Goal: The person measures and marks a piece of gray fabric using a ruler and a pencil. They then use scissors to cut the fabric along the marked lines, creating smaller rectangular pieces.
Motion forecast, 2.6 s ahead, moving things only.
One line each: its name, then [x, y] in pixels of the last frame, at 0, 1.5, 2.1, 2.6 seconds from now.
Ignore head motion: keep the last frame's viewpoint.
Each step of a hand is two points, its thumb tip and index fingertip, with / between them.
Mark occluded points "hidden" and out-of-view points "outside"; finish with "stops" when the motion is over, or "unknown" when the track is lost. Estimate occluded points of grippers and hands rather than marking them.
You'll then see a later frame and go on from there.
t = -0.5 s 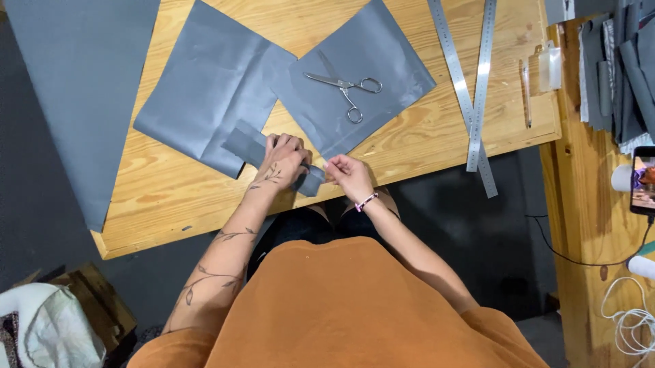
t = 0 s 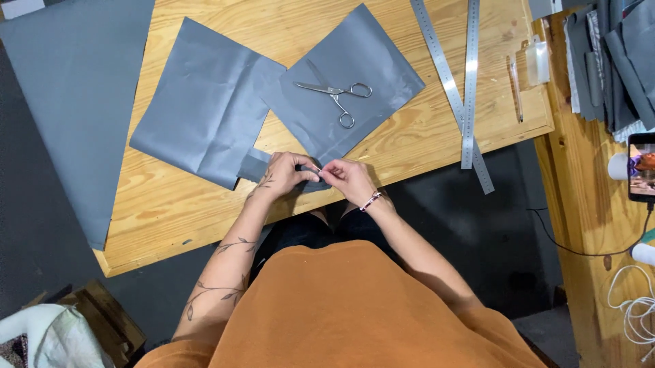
narrow gray fabric scrap: [281, 171] [556, 2] outside hidden
left hand: [320, 179]/[319, 171] [410, 77]/[405, 75] [352, 112]/[349, 110] [254, 128]/[252, 125]
right hand: [321, 175]/[321, 172] outside [397, 41]/[400, 33] [296, 56]/[298, 50]

